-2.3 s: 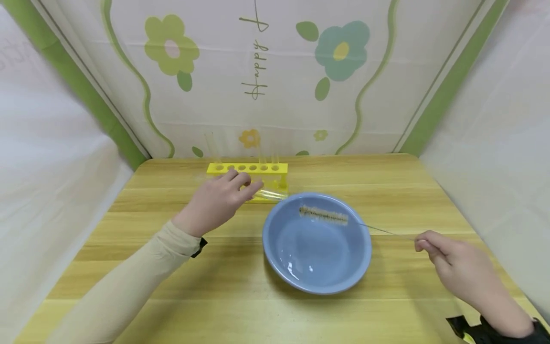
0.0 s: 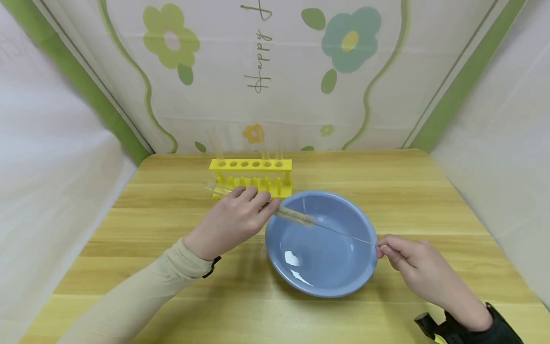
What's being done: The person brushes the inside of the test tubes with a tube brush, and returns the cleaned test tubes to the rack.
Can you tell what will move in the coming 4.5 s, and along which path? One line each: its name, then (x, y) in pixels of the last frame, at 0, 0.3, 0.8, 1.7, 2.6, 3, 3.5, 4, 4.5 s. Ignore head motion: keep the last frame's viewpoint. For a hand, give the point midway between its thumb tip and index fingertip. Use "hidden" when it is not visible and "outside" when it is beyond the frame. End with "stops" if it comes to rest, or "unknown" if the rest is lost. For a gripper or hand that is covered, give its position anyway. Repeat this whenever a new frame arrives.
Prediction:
wire tube brush with tan bristles: (321, 226) (317, 225) (297, 224) (287, 218) (290, 217) (298, 219) (314, 224) (317, 227) (321, 227)
clear glass test tube: (256, 203) (261, 204) (278, 217) (280, 217) (271, 214) (265, 211) (256, 210) (250, 209) (249, 210)
left hand: (269, 202) (275, 204) (296, 216) (295, 218) (282, 213) (277, 213) (272, 216) (267, 214) (266, 213)
right hand: (382, 255) (380, 256) (361, 262) (343, 257) (359, 238) (369, 239) (381, 239) (392, 241) (389, 244)

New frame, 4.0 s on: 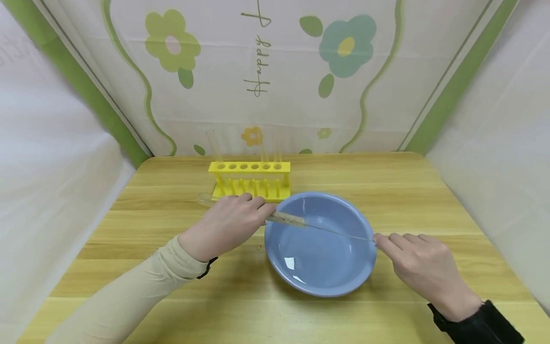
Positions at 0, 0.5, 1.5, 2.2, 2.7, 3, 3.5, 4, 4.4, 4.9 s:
wire tube brush with tan bristles: (315, 227) (319, 227) (321, 234) (298, 236) (291, 236) (288, 235) (287, 234) (291, 235) (304, 236) (312, 237)
clear glass test tube: (250, 210) (249, 211) (250, 214) (278, 230) (283, 231) (282, 232) (278, 231) (266, 230) (261, 225) (259, 222)
left hand: (266, 215) (266, 214) (270, 212) (295, 230) (300, 232) (297, 233) (290, 231) (284, 236) (277, 228) (275, 230)
right hand: (388, 241) (386, 244) (383, 257) (360, 268) (351, 278) (342, 276) (350, 260) (364, 249) (376, 248) (387, 248)

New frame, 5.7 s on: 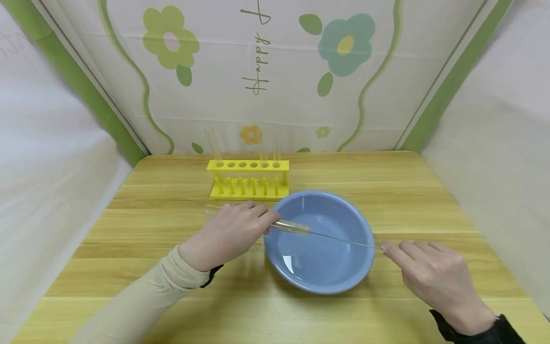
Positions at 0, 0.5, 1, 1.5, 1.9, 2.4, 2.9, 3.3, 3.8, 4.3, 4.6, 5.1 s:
wire tube brush with tan bristles: (321, 235) (324, 237) (326, 239) (326, 242) (325, 244) (308, 248) (294, 240) (286, 236) (283, 233) (284, 232) (288, 233) (301, 233)
clear glass test tube: (253, 219) (253, 219) (254, 220) (254, 219) (255, 219) (271, 234) (279, 234) (280, 233) (275, 231) (271, 229) (267, 228) (258, 222)
left hand: (271, 227) (270, 228) (271, 227) (270, 219) (272, 221) (290, 234) (298, 233) (298, 232) (292, 229) (287, 228) (283, 227) (275, 228)
right hand: (399, 247) (398, 250) (399, 255) (394, 269) (388, 270) (372, 278) (359, 282) (346, 280) (345, 261) (349, 255) (354, 253) (367, 249)

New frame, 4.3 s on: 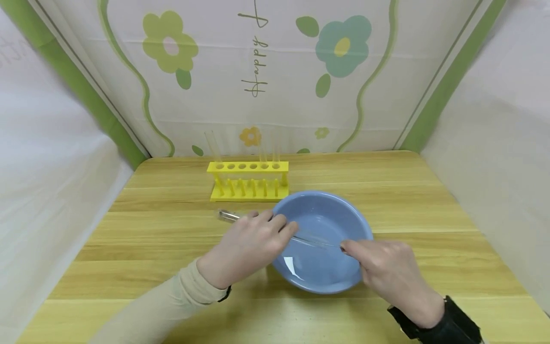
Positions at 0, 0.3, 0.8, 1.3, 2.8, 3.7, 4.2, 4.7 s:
wire tube brush with tan bristles: (284, 232) (288, 232) (301, 233) (311, 233) (364, 239) (355, 238) (351, 238) (350, 238)
clear glass test tube: (272, 229) (267, 228) (259, 223) (254, 220) (226, 206) (234, 172) (231, 131) (235, 139)
left hand: (287, 227) (283, 227) (276, 228) (270, 229) (239, 213) (252, 174) (234, 125) (238, 130)
right hand: (348, 253) (354, 251) (366, 247) (375, 247) (440, 245) (427, 250) (419, 248) (415, 248)

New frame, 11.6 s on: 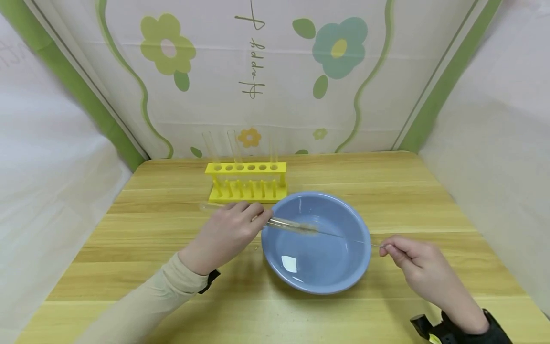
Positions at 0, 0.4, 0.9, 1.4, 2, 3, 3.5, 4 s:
wire tube brush with tan bristles: (325, 233) (316, 233) (300, 235) (289, 235) (282, 230) (280, 230) (286, 230) (295, 233)
clear glass test tube: (248, 216) (254, 217) (263, 223) (271, 227) (276, 227) (271, 227) (268, 225) (265, 224)
left hand: (265, 215) (269, 215) (281, 221) (286, 223) (291, 225) (283, 222) (280, 225) (281, 229)
right hand: (387, 254) (378, 256) (362, 263) (349, 268) (340, 268) (344, 253) (360, 247) (370, 248)

